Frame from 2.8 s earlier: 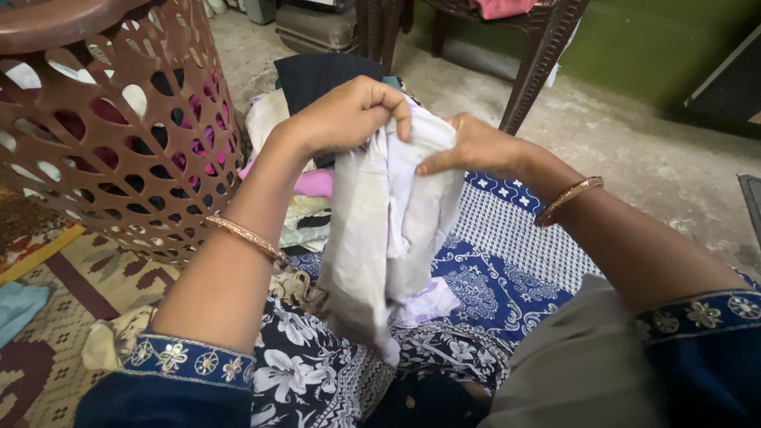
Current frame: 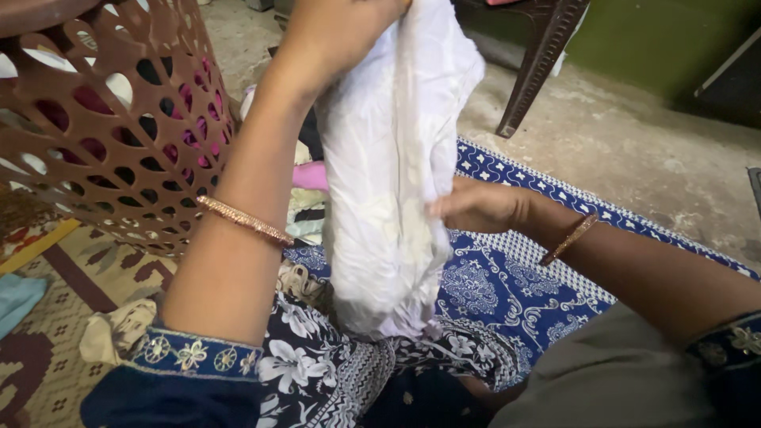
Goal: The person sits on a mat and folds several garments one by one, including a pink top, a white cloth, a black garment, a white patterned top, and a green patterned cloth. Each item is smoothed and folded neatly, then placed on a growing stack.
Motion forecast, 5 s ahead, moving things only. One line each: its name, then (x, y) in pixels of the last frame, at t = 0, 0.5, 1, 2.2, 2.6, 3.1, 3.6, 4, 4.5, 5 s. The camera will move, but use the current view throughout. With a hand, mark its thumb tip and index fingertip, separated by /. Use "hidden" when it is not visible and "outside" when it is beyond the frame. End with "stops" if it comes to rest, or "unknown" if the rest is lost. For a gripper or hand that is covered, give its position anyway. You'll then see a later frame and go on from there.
white cloth: (390, 178) (396, 227) (425, 217) (399, 193) (409, 194) (432, 167) (466, 92) (420, 84) (414, 151) (427, 94)
left hand: (402, 1)/outside (381, 123)/(374, 100) (445, 179)/(443, 121) (416, 90)/(413, 103) (386, 78)/(376, 96) (396, 87)/(392, 102) (436, 97)/(433, 99) (403, 90)/(388, 64) (378, 132)/(410, 100) (349, 53)/(345, 32)
right hand: (426, 196)/(388, 188) (419, 186)/(392, 196) (459, 118)/(430, 131) (430, 189)/(413, 139) (437, 156)/(421, 147) (477, 98)/(458, 105) (505, 68)/(451, 72) (446, 123)/(428, 124) (446, 165)/(453, 101) (458, 89)/(461, 54)

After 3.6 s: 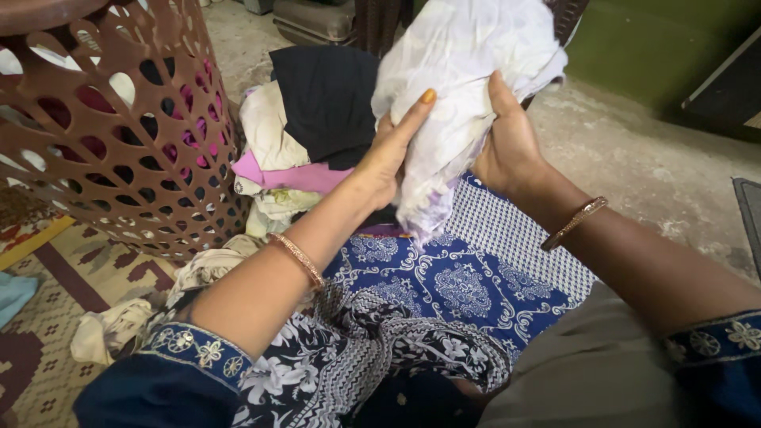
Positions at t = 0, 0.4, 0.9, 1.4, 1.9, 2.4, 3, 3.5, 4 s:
white cloth: (458, 95) (413, 87) (407, 153) (420, 97) (352, 44) (316, 70) (290, 87) (283, 79) (278, 67)
black garment: (327, 101) (327, 101) (327, 101) (327, 101) (327, 101) (327, 101) (327, 101) (327, 101) (313, 86)
left hand: (428, 100)/(426, 102) (395, 92)/(382, 67) (370, 134)/(403, 102) (342, 55)/(338, 35) (308, 30)/(323, 23) (282, 64)/(267, 58) (283, 127)/(264, 97) (280, 101)/(244, 80) (286, 125)/(266, 65)
right hand: (497, 72)/(444, 75) (438, 125)/(421, 127) (438, 167)/(446, 104) (450, 92)/(453, 58) outside (343, 61)/(363, 16) (316, 103)/(310, 72) (322, 70)/(337, 37) (333, 102)/(354, 103)

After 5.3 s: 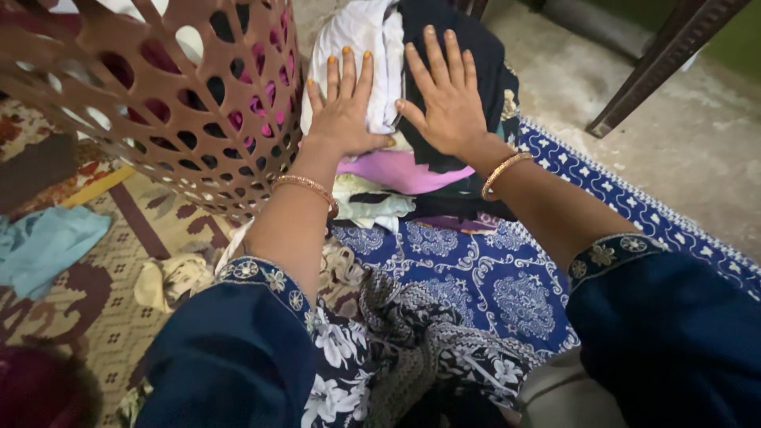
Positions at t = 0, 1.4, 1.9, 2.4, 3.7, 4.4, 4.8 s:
white cloth: (354, 59) (354, 93) stops
green patterned cloth: (131, 404) (131, 404) (131, 404) (131, 404) (131, 404) (173, 409) (189, 387)
cream crumpled cloth: (238, 247) (238, 247) (314, 262) (317, 242) (295, 235) (294, 238) (315, 224)
left hand: (387, 149)/(366, 54) (323, 183)/(322, 155) (347, 176)/(333, 156) (351, 173)/(339, 152) (284, 214)/(281, 188) (180, 379)/(176, 337) (199, 375)/(170, 340)
right hand: (399, 105)/(411, 48) (341, 199)/(332, 188) (336, 269)/(317, 257) (326, 282)/(318, 264) (311, 224)/(283, 193) (308, 270)/(272, 246) (266, 293)/(228, 268)

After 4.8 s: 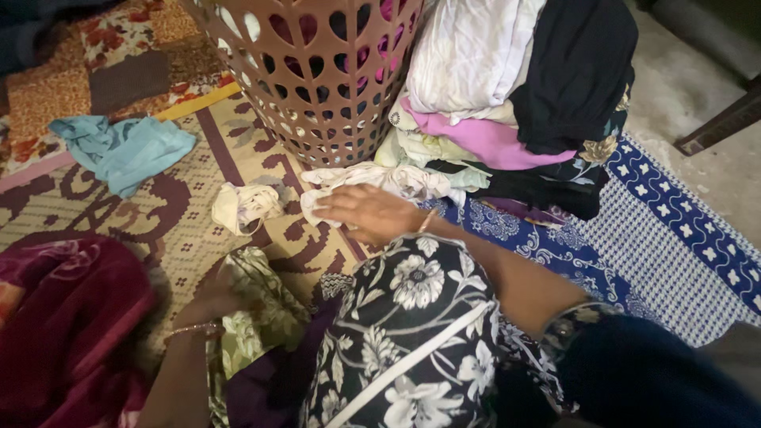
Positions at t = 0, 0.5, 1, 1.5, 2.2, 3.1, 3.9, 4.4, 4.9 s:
green patterned cloth: (256, 311) (260, 304) (248, 294) (273, 258) (384, 85) outside outside (689, 324) outside
cream crumpled cloth: (375, 188) (386, 198) stops
left hand: (256, 304)/(233, 265) (240, 296)/(194, 269) (247, 321)/(185, 319) (268, 267)/(247, 260) (263, 8)/outside outside (590, 144)/(580, 112) (708, 134)/(698, 142) (725, 152)/(704, 98)
right hand: (345, 242)/(315, 209) (297, 294)/(261, 268) (290, 320)/(264, 287) (316, 284)/(297, 237) (475, 144)/(462, 125) (606, 109)/(602, 46) outside (711, 225)/(712, 110) (744, 110)/(707, 111)

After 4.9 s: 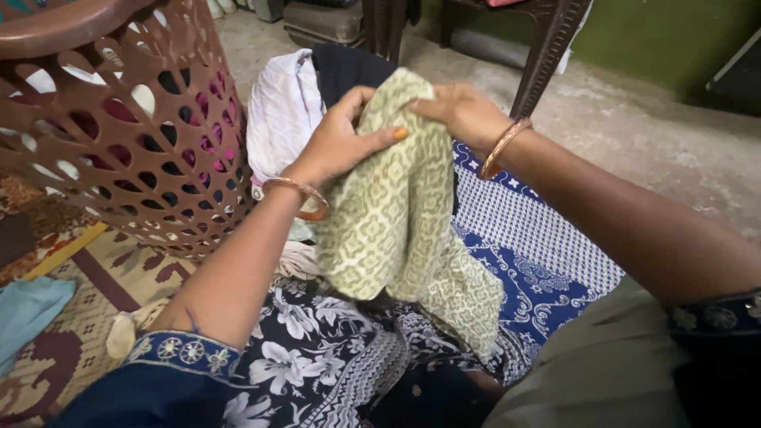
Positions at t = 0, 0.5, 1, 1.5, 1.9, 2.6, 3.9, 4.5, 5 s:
green patterned cloth: (395, 202) (417, 174) (388, 211) (419, 181) (429, 152) (399, 137) (430, 128) (413, 159) (410, 191)
left hand: (401, 131)/(391, 105) (379, 145)/(386, 154) (385, 149)/(393, 134) (417, 116)/(400, 78) (410, 116)/(419, 112) (362, 61)/(409, 70) (354, 61)/(409, 76) (374, 92)/(386, 96) (402, 119)/(378, 68)
right hand: (413, 104)/(404, 111) (475, 51)/(448, 45) (418, 165)/(412, 105) (431, 101)/(430, 86) (457, 62)/(447, 53) (454, 157)/(459, 142) (488, 5)/(464, 13) (449, 110)/(444, 107) (435, 110)/(424, 115)

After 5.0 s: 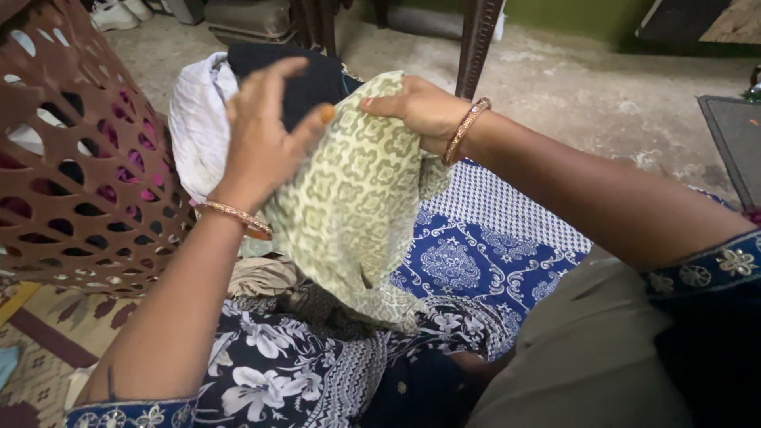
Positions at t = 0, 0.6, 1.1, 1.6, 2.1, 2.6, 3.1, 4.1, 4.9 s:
green patterned cloth: (354, 190) (356, 202) (320, 180) (330, 177) (287, 192) (330, 190) (367, 157) (365, 96) (349, 143)
left hand: (330, 117)/(293, 66) (361, 168)/(364, 141) (293, 109)/(298, 102) (310, 115)/(312, 99) (292, 92)/(302, 64) (266, 66)/(258, 62) (316, 127)/(314, 107) (324, 112)/(307, 84) (264, 103)/(324, 105)
right hand: (363, 103)/(353, 109) (356, 126)/(351, 104) (390, 209)/(417, 190) (401, 183)/(382, 99) (354, 212)/(325, 143) (356, 146)/(357, 116) (419, 46)/(395, 60) (400, 55)/(354, 64) (378, 133)/(391, 55)

